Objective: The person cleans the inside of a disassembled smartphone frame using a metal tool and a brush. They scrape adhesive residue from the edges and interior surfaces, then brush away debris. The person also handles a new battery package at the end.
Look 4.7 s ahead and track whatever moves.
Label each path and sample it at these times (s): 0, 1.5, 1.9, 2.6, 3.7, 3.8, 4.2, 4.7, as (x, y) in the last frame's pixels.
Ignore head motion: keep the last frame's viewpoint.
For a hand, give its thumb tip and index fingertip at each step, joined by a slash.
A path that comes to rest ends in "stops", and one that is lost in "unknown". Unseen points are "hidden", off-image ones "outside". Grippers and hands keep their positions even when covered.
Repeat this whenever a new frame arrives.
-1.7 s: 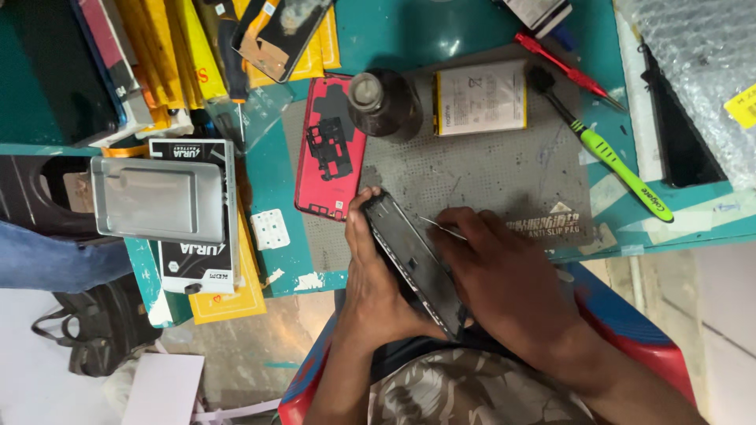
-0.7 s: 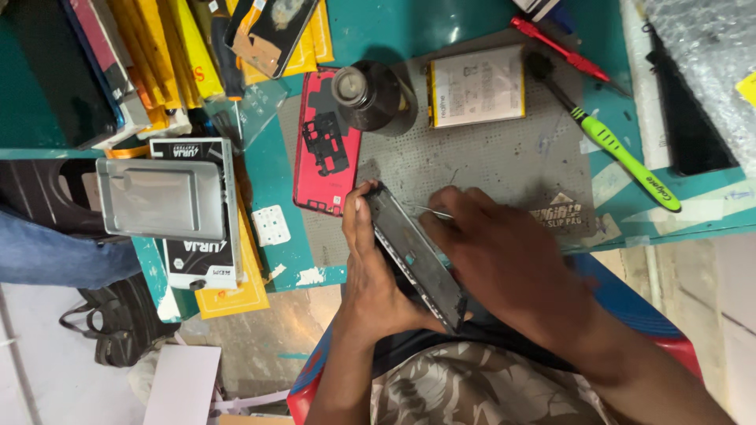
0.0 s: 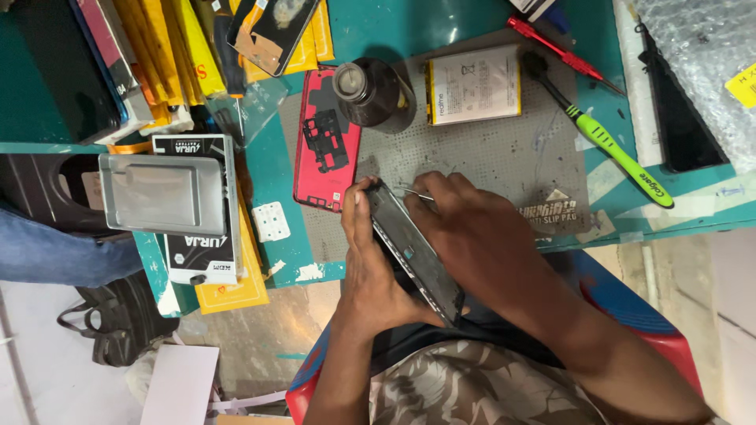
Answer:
metal tweezers: (475, 210) (467, 163) (465, 162) (469, 166) (464, 161) (464, 161) (467, 162) (470, 172)
right hand: (435, 233)/(420, 203) (421, 200)/(404, 172) (420, 200)/(403, 172) (427, 202)/(403, 177) (415, 195)/(398, 171) (419, 196)/(401, 174) (424, 202)/(403, 177) (426, 206)/(410, 185)

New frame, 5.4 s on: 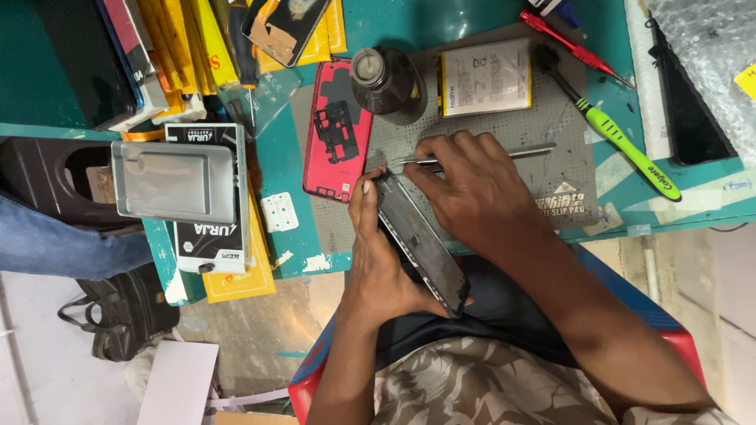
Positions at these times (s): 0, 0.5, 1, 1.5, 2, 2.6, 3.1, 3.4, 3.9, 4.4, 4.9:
disassembled smartphone frame: (421, 242) (421, 240) (421, 243) (419, 241) (392, 259) outside outside outside outside outside outside
metal tweezers: (474, 156) (478, 155) (476, 157) (473, 154) (500, 151) (517, 201) (387, 342) stops
left hand: (468, 308)/(363, 185) (468, 305)/(363, 184) (470, 307)/(364, 184) (469, 307)/(362, 183) (459, 309)/(314, 216) outside/(317, 358) outside outside outside outside outside
right hand: (429, 188)/(413, 165) (429, 189)/(414, 170) (430, 186)/(412, 165) (430, 185)/(412, 163) (447, 173)/(435, 159) (474, 176)/(486, 172) (407, 413)/(403, 399) (418, 410)/(406, 411) (402, 417)/(416, 423) outside (523, 406)/(520, 395)

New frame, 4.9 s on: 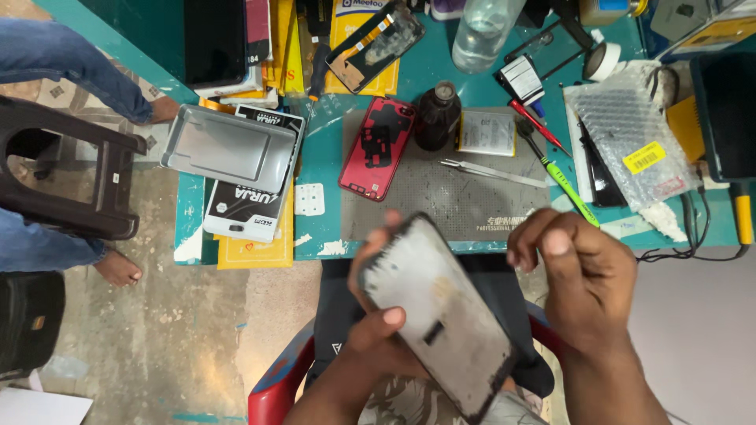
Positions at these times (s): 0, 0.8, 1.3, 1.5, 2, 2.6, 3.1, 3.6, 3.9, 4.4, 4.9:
disassembled smartphone frame: (439, 316) (446, 251) (456, 253) (482, 234) (502, 197) (397, 249) (414, 264) (434, 286) (433, 280) (441, 289) (471, 311)
green and black toothbrush: (559, 177) (559, 177) (559, 177) (559, 177) (559, 177) (552, 170) (567, 160) (492, 210) (512, 198) (550, 197) (532, 208)
left hand: (450, 352)/(375, 270) (514, 298)/(416, 241) (524, 316)/(432, 235) (495, 387)/(420, 200) (460, 272)/(442, 237) (373, 216)/(373, 203) (403, 219)/(395, 209) (436, 244)/(426, 226) (441, 245)/(422, 222) (453, 253)/(436, 229) (489, 281)/(477, 242)
right hand: (550, 234)/(532, 262) (567, 292)/(528, 272) (551, 292)/(520, 266) (518, 277)/(515, 245) (485, 241)/(492, 213) (541, 164)/(547, 154) (555, 154)/(547, 151) (423, 231)/(462, 188) (441, 225)/(470, 207) (479, 232)/(518, 212) (474, 271)/(501, 189)

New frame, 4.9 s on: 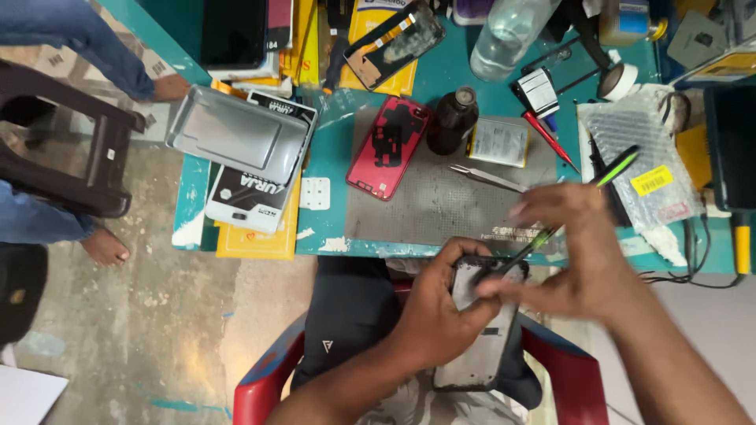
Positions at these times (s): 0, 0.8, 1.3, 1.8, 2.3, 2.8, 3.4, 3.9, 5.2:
disassembled smartphone frame: (478, 322) (479, 311) (474, 302) (476, 307) (442, 231) (451, 221) (457, 226) (474, 254) (472, 246)
green and black toothbrush: (555, 224) (585, 209) (592, 173) (585, 200) (558, 174) (542, 175) stops
left hand: (499, 294)/(490, 253) (497, 277)/(481, 246) (496, 275)/(481, 244) (494, 268)/(475, 234) (436, 189)/(407, 157) (416, 183)/(383, 165) (431, 196)/(393, 171) (469, 289)/(397, 227) (469, 294)/(386, 200)
right hand: (485, 282)/(523, 202) (500, 254)/(583, 188) (502, 208)/(576, 141) (501, 234)/(583, 161) (546, 162)/(552, 157) (479, 355)/(558, 241) (483, 315)/(562, 246) (516, 317)/(576, 221) (519, 320)/(567, 240)

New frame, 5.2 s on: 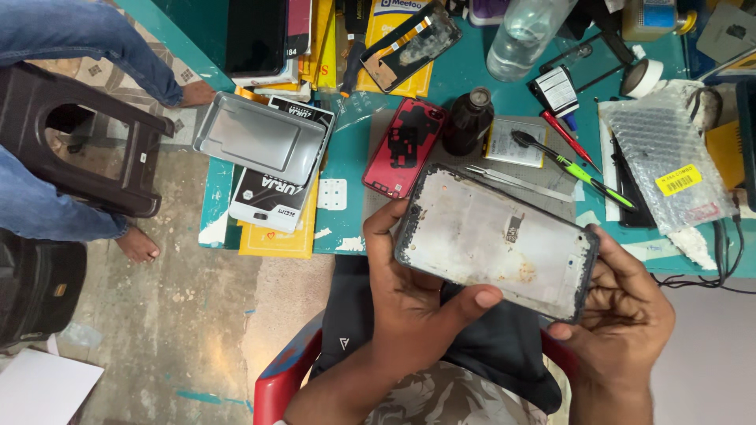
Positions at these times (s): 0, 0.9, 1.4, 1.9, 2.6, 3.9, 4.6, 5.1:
disassembled smartphone frame: (496, 243) (444, 221) (446, 221) (461, 217) (462, 225) (460, 224) (454, 219) (458, 213)
metal tweezers: (519, 183) (519, 183) (504, 170) (524, 200) (536, 217) (527, 178) (526, 173) (507, 184)
left hand: (490, 290)/(409, 199) (479, 283)/(445, 192) (475, 289)/(444, 194) (479, 292)/(446, 153) (481, 298)/(438, 157) (479, 298)/(443, 161) (472, 297)/(433, 160) (478, 262)/(432, 160)
right hand: (546, 318)/(598, 237) (491, 286)/(473, 269) (496, 205)/(489, 181) (493, 233)/(483, 205) (488, 251)/(475, 211) (478, 209)/(465, 184) (478, 204)/(466, 182) (471, 220)/(459, 189)

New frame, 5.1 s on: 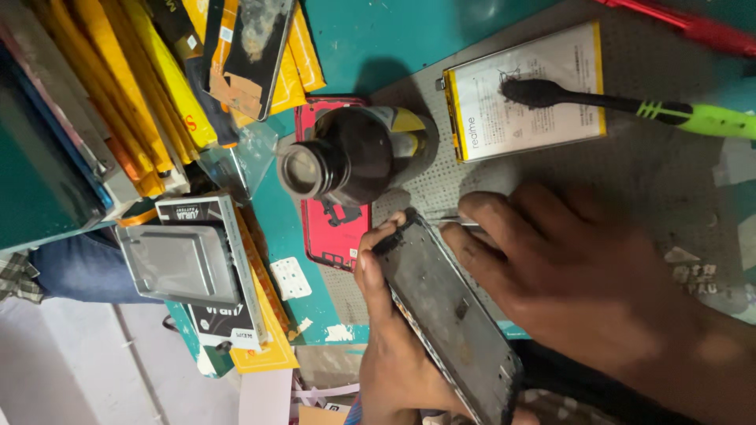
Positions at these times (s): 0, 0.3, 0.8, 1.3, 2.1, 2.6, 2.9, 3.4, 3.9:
disassembled smartphone frame: (448, 319) (447, 310) (441, 305) (445, 321) (438, 306) (442, 314) stops
metal tweezers: (549, 222) (544, 225) (534, 224) (534, 219) (538, 219) (544, 223) (552, 220) stops
left hand: (519, 380)/(358, 253) (479, 306)/(359, 243) (458, 300)/(359, 258) (382, 264)/(369, 237) (464, 300)/(345, 258) (472, 307)/(374, 241) (509, 362)/(358, 253) (514, 398)/(355, 254) (515, 400)/(358, 259)
right hand: (502, 279)/(460, 228) (489, 272)/(458, 226) (482, 268)/(453, 224) (479, 261)/(449, 221) (489, 265)/(460, 226) (487, 273)/(454, 229) stops

